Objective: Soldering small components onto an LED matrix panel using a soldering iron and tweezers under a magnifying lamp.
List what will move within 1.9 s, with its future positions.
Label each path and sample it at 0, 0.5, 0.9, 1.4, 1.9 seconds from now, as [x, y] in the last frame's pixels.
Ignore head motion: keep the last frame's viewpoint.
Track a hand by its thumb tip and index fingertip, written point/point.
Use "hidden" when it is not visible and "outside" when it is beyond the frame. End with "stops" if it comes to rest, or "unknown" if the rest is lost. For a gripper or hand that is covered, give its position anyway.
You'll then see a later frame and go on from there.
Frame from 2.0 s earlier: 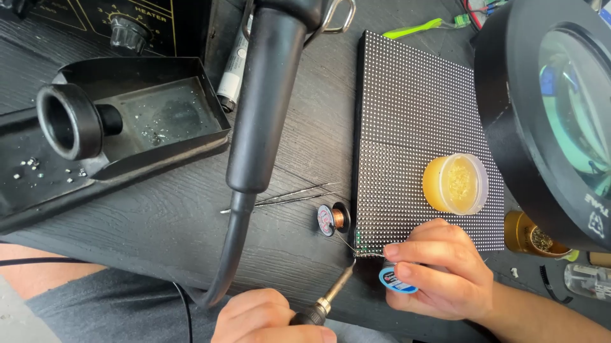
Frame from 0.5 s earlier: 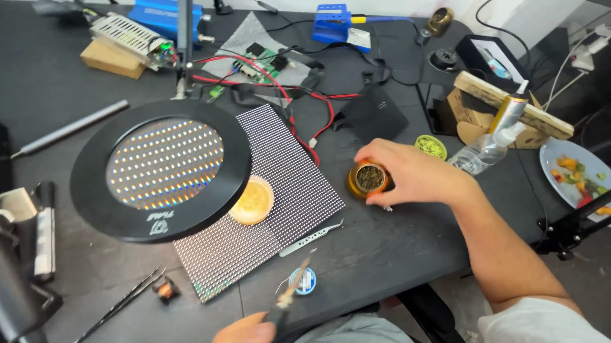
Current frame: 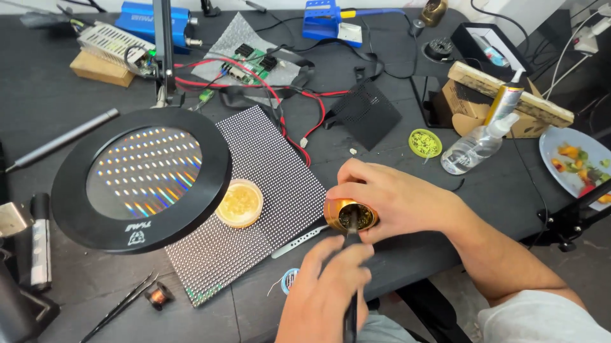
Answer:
black-handled soldering iron: [351, 262] [358, 259] outside outside outside
gold tip cleaner pot with brass wool: [349, 213] [356, 215] [357, 182] [330, 193] [330, 193]
silver curved tweezers: [299, 242] [299, 242] [299, 242] [299, 242] [330, 234]
left hand: [350, 281]/[362, 281] [358, 291]/[368, 284] [198, 310]/[201, 322] outside outside
right hand: [357, 230]/[331, 200] [363, 229]/[336, 204] [359, 210]/[342, 162] [289, 267]/[282, 252] [325, 255]/[322, 248]

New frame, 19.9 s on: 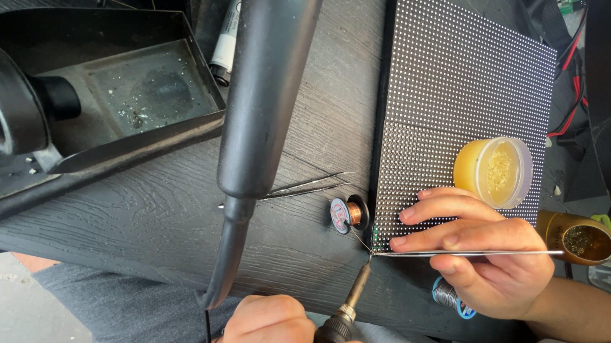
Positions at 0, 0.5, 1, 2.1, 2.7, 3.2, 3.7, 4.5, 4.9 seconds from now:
black-handled soldering iron: [336, 326] [329, 321] [25, 326] outside stops
silver curved tweezers: [468, 252] [478, 252] [547, 307] [559, 285] [529, 270] [503, 252] [491, 249] stops
black straight tweezers: [289, 190] [289, 190] [289, 190] [289, 190] [344, 318] [332, 265] [343, 269] stops
left hand: [239, 336]/[227, 334] [338, 321]/outside unknown
right hand: [447, 262]/[451, 244] [457, 264]/[459, 242] [515, 308]/[530, 304] [524, 296]/[533, 281] [504, 285]/[483, 258] [469, 259]/[458, 243] [452, 255]/[449, 237] stops

